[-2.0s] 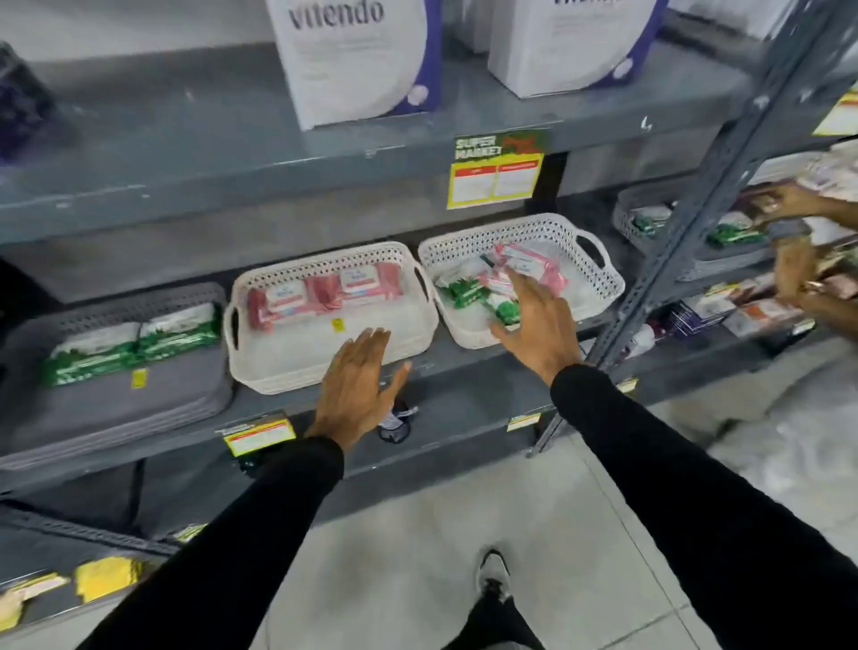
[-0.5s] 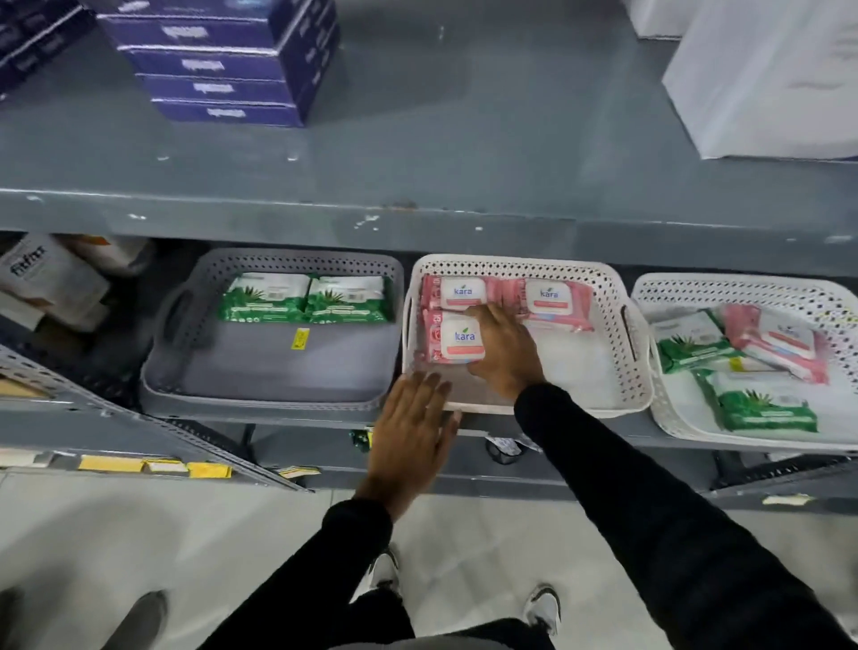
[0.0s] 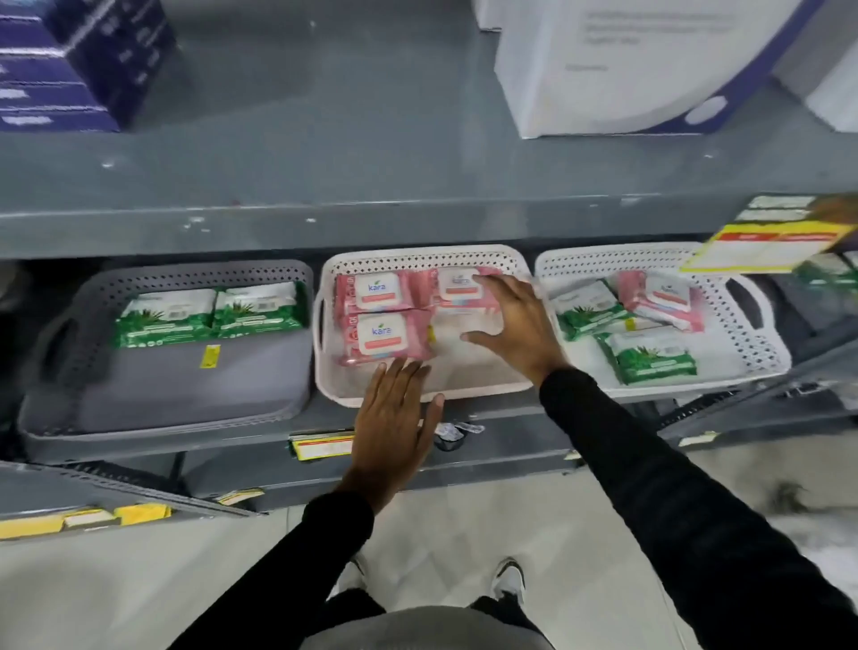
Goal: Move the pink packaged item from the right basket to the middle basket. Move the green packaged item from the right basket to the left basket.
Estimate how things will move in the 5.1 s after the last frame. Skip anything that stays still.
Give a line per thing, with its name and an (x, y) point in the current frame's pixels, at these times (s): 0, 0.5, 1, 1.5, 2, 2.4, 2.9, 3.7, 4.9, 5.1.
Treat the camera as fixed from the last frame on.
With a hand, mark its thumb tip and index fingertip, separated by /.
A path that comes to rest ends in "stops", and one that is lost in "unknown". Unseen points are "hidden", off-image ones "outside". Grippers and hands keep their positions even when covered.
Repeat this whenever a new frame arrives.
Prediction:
pink Kara wipes pack: (664, 298) (660, 292) (662, 281) (536, 269) (459, 321) (467, 323) stops
green wipes pack: (649, 357) (649, 357) (649, 357) (649, 357) (649, 357) (649, 357) (639, 351) (429, 287) (155, 357) (155, 357)
left hand: (433, 395)/(422, 368) (550, 379)/(520, 359) (554, 377)/(521, 360) (481, 367)/(451, 344) (414, 389)/(402, 367) (462, 390)/(451, 370) (542, 388)/(523, 373) (343, 377)/(343, 354) (310, 380)/(314, 352) (430, 380)/(429, 353)
right hand: (463, 337)/(479, 281) (658, 329)/(678, 278) (663, 312)/(671, 273) (543, 307)/(550, 264) (474, 351)/(471, 299) (529, 346)/(531, 275) (656, 381)/(638, 327) (416, 329)/(419, 261) (347, 323)/(361, 267) (500, 314)/(519, 258)

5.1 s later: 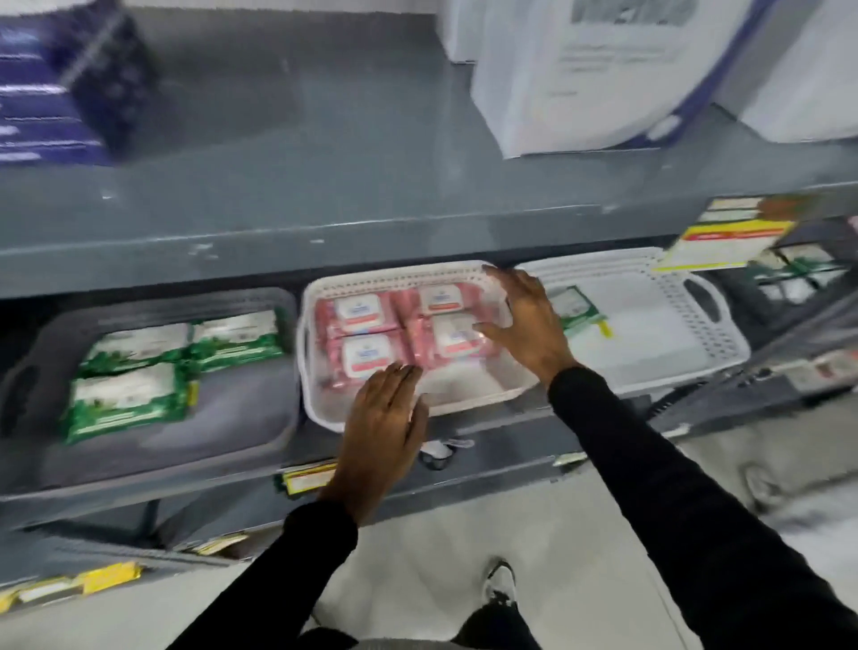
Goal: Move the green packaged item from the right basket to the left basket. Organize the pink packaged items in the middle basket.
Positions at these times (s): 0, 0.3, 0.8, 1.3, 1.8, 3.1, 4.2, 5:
green wipes pack: (574, 311) (559, 315) (558, 311) (420, 271) (218, 363) (229, 388) stops
left hand: (427, 396)/(423, 369) (519, 382)/(502, 362) (531, 378)/(510, 360) (362, 383)/(348, 358) (154, 450)/(155, 433) (129, 373)/(138, 354) (304, 326)/(298, 305) (395, 380)/(386, 331)
right hand: (488, 326)/(501, 271) (582, 331)/(588, 280) (577, 334)/(570, 285) (422, 310)/(436, 257) (213, 399)/(221, 343) (189, 367)/(212, 337) (353, 307)/(368, 298) (455, 368)/(451, 323)

